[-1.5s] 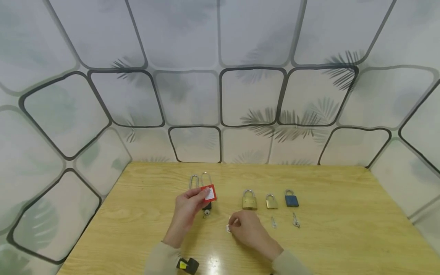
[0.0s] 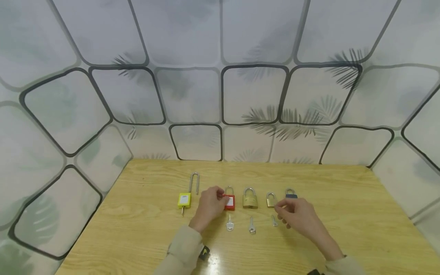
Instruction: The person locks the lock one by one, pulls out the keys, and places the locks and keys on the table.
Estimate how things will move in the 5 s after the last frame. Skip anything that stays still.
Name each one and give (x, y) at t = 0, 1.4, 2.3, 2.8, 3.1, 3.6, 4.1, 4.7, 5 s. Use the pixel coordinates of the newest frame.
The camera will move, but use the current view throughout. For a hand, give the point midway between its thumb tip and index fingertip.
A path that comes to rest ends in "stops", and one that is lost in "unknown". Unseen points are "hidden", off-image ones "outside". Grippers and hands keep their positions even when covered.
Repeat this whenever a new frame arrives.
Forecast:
small black padlock: hidden (210, 203) (219, 199) (232, 200) (237, 205) (243, 210) stops
small silver keys on ring: hidden (209, 214) (220, 210) (232, 212) (237, 217) (243, 221) (246, 224) (243, 220) (243, 221)
left hand: (226, 195) (210, 205) (217, 198) (232, 201) (236, 206) (243, 210) (245, 212) (242, 207) (244, 207)
right hand: (274, 208) (275, 213) (263, 210) (252, 196) (248, 193) (249, 195) (245, 195) (246, 202) (246, 203)

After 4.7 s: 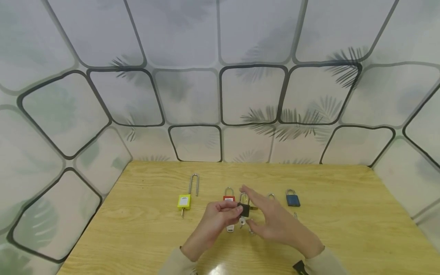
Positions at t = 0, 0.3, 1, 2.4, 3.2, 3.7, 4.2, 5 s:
small black padlock: (243, 209) (245, 211) (246, 212) (234, 201) (236, 202) (236, 203) (224, 189) (190, 193)
small silver keys on ring: (242, 222) (243, 222) (243, 224) (236, 213) (238, 214) (238, 215) (238, 218) (216, 227)
left hand: (242, 208) (243, 209) (243, 210) (234, 200) (236, 200) (236, 200) (223, 188) (188, 191)
right hand: (245, 203) (246, 204) (244, 209) (245, 219) (236, 216) (237, 217) (236, 216) (220, 221)

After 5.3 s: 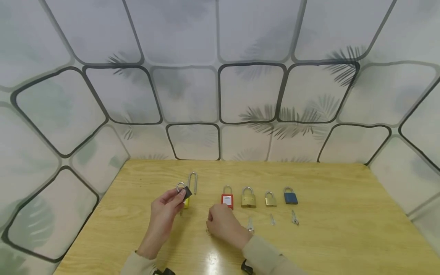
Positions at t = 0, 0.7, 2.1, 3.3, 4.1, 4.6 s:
small black padlock: (185, 192) (190, 193) (208, 200) stops
left hand: (184, 190) (188, 191) (208, 197) (184, 197) (185, 205) (181, 203)
right hand: (212, 223) (211, 222) (282, 199) (289, 206) (287, 209) (285, 210)

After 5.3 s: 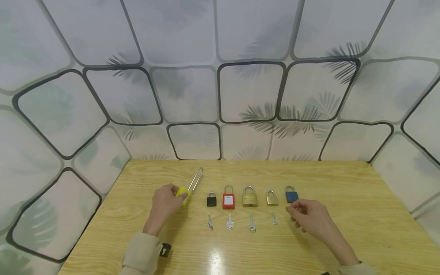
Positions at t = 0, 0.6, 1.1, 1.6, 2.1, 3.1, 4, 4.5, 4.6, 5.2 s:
yellow long-shackle padlock: (184, 196) (203, 193) (225, 206) (237, 215) (244, 221) (251, 226) (249, 220) (248, 217) (247, 215) (234, 200)
long metal key: hidden hidden (220, 219) (228, 227) (237, 236) (245, 240) (246, 233) (245, 230) (244, 228) (238, 215)
left hand: (183, 193) (203, 191) (225, 203) (236, 212) (244, 218) (251, 223) (248, 215) (247, 212) (246, 212) (233, 198)
right hand: (286, 209) (283, 206) (272, 200) (261, 195) (261, 196) (260, 183) (253, 178) (249, 181) (248, 181) (243, 197)

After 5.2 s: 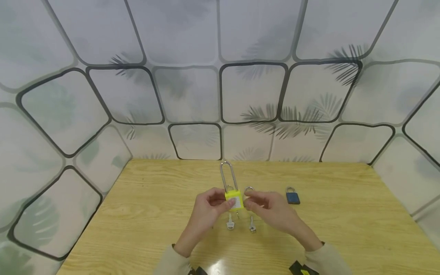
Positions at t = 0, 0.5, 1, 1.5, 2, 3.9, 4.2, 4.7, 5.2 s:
yellow long-shackle padlock: (234, 200) (231, 198) (230, 197) (229, 195) (228, 193) (175, 186) (169, 183) stops
long metal key: (239, 215) (234, 210) (234, 209) (232, 207) (233, 204) (227, 214) (212, 217) (191, 220) (188, 222)
left hand: (234, 198) (229, 195) (229, 195) (227, 192) (225, 189) (173, 182) (167, 180) stops
right hand: (244, 197) (231, 211) (231, 215) (229, 212) (227, 207) (226, 221) (210, 223) (188, 227) (186, 232)

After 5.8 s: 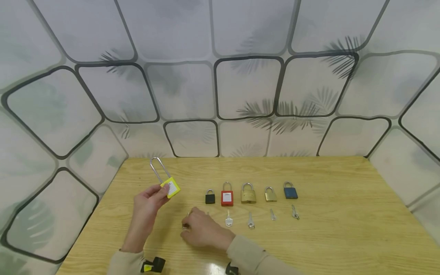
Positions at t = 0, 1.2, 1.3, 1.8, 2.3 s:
yellow long-shackle padlock: (170, 188) (188, 197) stops
left hand: (169, 185) (185, 193) stops
right hand: (183, 232) (233, 202) (236, 200) (249, 201) (264, 204)

